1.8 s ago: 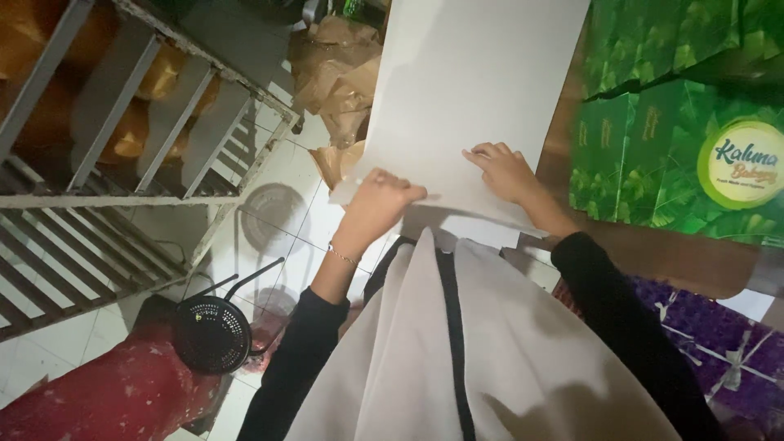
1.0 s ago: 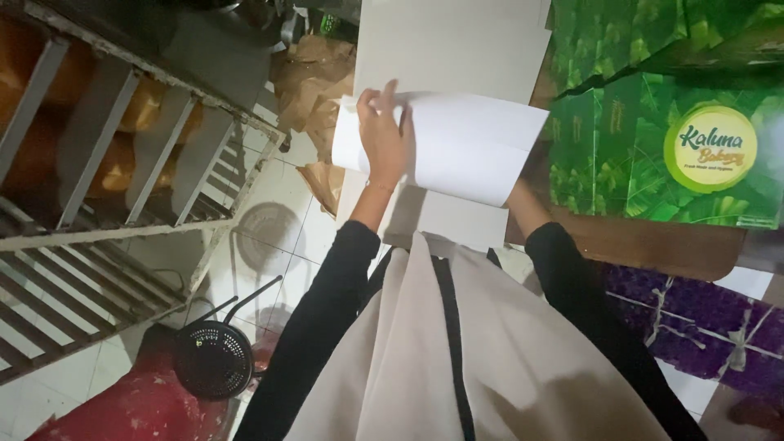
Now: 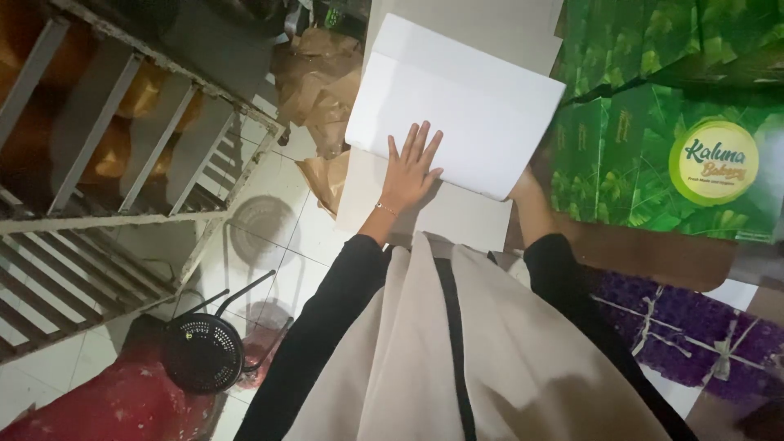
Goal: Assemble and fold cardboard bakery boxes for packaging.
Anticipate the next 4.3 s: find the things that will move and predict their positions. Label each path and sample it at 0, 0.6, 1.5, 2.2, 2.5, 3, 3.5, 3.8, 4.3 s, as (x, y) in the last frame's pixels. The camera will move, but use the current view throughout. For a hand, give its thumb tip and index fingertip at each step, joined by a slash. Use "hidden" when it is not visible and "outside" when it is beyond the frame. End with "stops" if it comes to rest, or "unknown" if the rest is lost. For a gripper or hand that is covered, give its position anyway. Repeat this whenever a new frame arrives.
white and green cardboard box blank: (451, 108) (449, 110) (450, 109) (441, 105) (447, 94) (411, 117) (399, 121) (393, 120) (396, 136)
left hand: (443, 168)/(441, 134) (447, 156)/(443, 124) (452, 176)/(430, 135) (414, 196)/(402, 161) (400, 171)/(391, 155) (293, 195)/(319, 186) (317, 229)/(308, 222) (286, 216)/(284, 211) (277, 182)/(280, 179)
right hand: (528, 142)/(508, 133) (489, 179)/(509, 165) (445, 191)/(458, 161) (501, 114)/(528, 97) (504, 135)/(520, 107) (398, 243)/(376, 220) (397, 185)/(380, 172) (414, 153)/(396, 135) (409, 165)/(387, 141)

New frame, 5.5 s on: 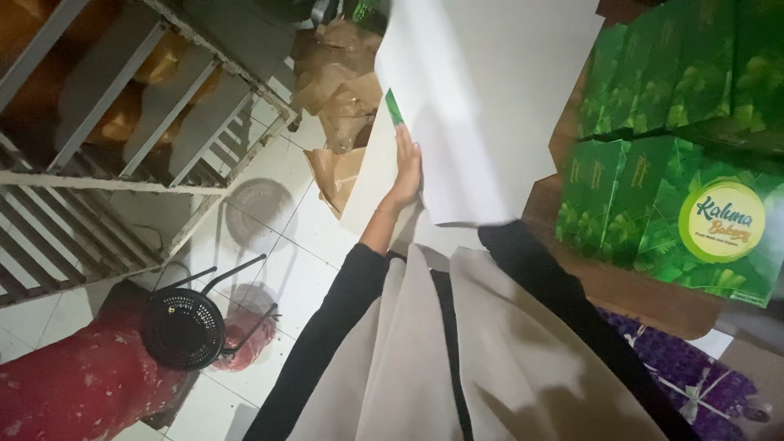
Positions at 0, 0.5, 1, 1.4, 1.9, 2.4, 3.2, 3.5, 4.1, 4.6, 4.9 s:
white and green cardboard box blank: (466, 116) (482, 106) (475, 110) (461, 107) (450, 83) (368, 110) (414, 117) (445, 126) (439, 117) stops
left hand: (418, 144)/(401, 122) (434, 139)/(412, 119) (434, 141)/(405, 118) (427, 146)/(399, 118) (413, 182)/(399, 125) (310, 200)/(299, 198) (346, 132)/(318, 125) (447, 204)/(445, 169) (453, 190)/(469, 167) (452, 198)/(471, 157) (443, 196)/(462, 156)
right hand: (439, 156)/(436, 147) (503, 182)/(485, 174) (468, 198)/(478, 192) (465, 191)/(475, 186) (434, 196)/(444, 193) (411, 195)/(414, 175) (483, 181)/(507, 189) (486, 180)/(501, 182) (514, 153)/(543, 145) (485, 145)/(507, 133) (478, 151)/(503, 139)

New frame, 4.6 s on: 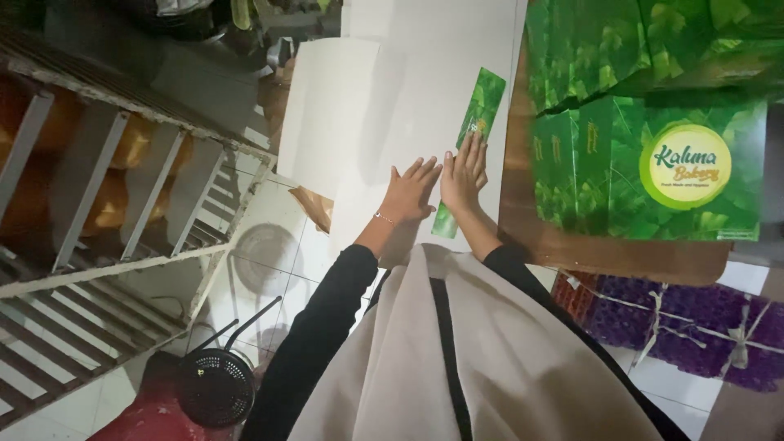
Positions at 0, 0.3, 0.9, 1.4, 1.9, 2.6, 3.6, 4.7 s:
white and green cardboard box blank: (392, 135) (393, 138) (386, 137) (393, 159) (386, 159) (396, 148) (391, 147) (389, 161)
left hand: (432, 211)/(439, 166) (423, 211)/(431, 167) (416, 210)/(424, 175) (336, 209)/(295, 212) (415, 238)/(416, 211) (414, 230)/(418, 206) (412, 224)/(416, 215) (421, 241)/(427, 227)
right hand: (449, 152)/(468, 134) (445, 158)/(466, 141) (436, 171)/(464, 139) (475, 168)/(495, 143) (464, 171)/(487, 135) (455, 246)/(457, 214) (465, 188)/(470, 187) (484, 133)/(487, 95)

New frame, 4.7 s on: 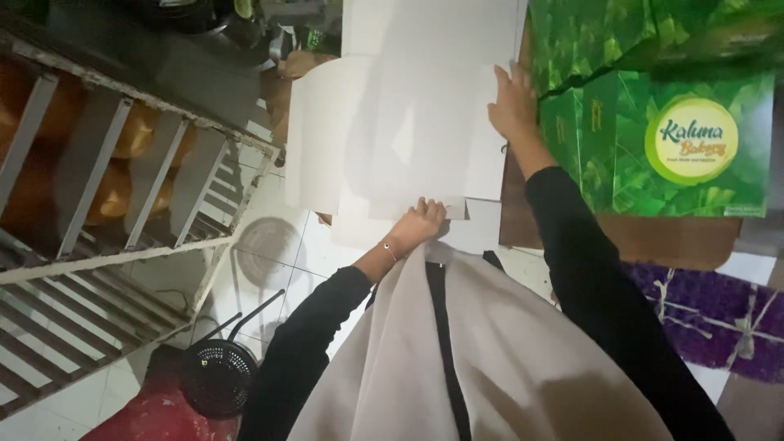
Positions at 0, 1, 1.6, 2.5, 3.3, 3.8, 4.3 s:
left hand: (431, 218)/(437, 203) (437, 223)/(441, 208) (435, 233)/(437, 210) (376, 205)/(388, 189) (393, 201)/(400, 198) (382, 195)/(382, 185) (434, 214)/(431, 182)
right hand: (494, 107)/(497, 68) (502, 103)/(505, 104) (495, 110)/(493, 111) (473, 148)/(484, 114) (429, 227)/(429, 192) (439, 184)/(432, 174) (439, 185)/(446, 175)

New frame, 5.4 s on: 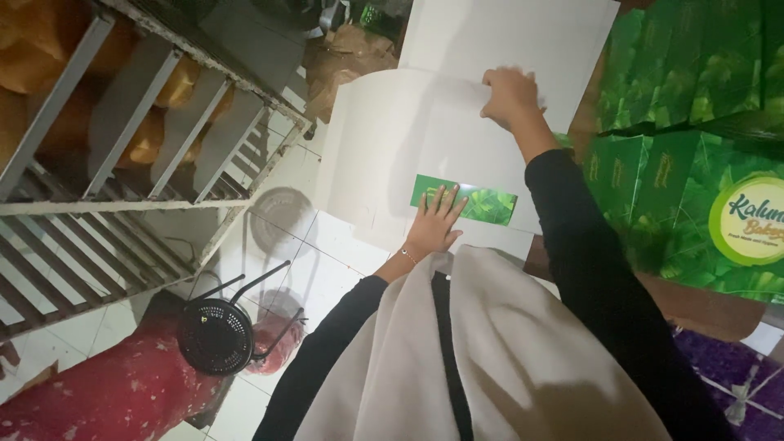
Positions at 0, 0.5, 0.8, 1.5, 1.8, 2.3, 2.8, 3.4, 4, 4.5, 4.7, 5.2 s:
white and green cardboard box blank: (429, 157) (435, 161) (436, 164) (434, 165) (442, 161) (416, 148) (433, 143) (423, 141) (427, 129) (424, 113) stops
left hand: (465, 231)/(465, 195) (461, 231)/(475, 205) (461, 231)/(475, 206) (362, 213)/(342, 203) (341, 221)/(344, 220) (326, 213)/(329, 221) (390, 225)/(396, 235) (391, 228)/(396, 236) (399, 241)/(400, 252) (389, 96)/(374, 66) (386, 88)/(379, 58) (397, 96)/(396, 77)
right hand: (487, 114)/(486, 87) (461, 140)/(463, 113) (449, 150)/(464, 113) (483, 117)/(476, 128) (483, 94)/(485, 115) (474, 67)/(470, 61) (436, 229)/(418, 202) (430, 196)/(433, 198) (435, 169)/(425, 150) (428, 183)/(416, 168) (432, 189)/(416, 168) (433, 191)/(417, 168)

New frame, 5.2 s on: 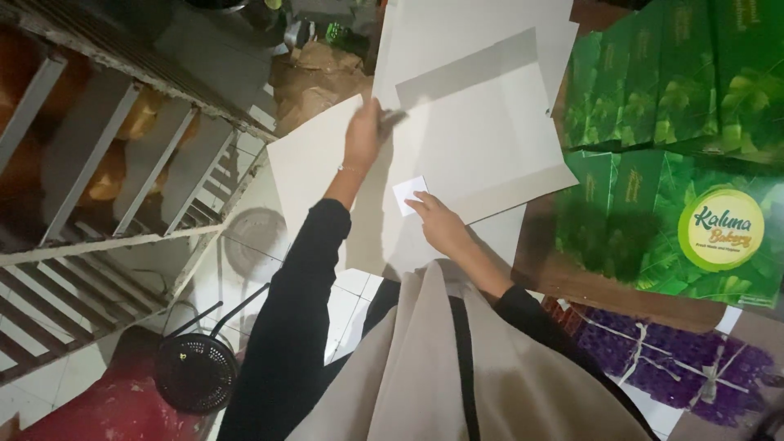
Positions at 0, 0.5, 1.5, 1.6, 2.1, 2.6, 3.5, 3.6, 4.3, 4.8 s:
white and green cardboard box blank: (416, 149) (417, 149) (427, 164) (425, 163) (421, 164) (456, 136) (454, 142) (451, 142) (461, 145) (455, 141)
left hand: (385, 131)/(383, 114) (409, 157)/(399, 123) (339, 249)/(331, 267) (324, 258)/(326, 257) (375, 278)/(372, 272) (466, 270)/(472, 277) (382, 185)/(357, 173) (386, 190)/(368, 169) (434, 206)/(418, 168) (445, 206)/(430, 175)
right hand: (428, 224)/(410, 202) (425, 224)/(408, 200) (459, 233)/(466, 234) (461, 226)/(470, 230) (484, 167)/(487, 173) (486, 195)/(529, 172) (491, 199)/(542, 160) (497, 197)/(538, 164) (482, 196)/(504, 164) (457, 192)/(484, 167)

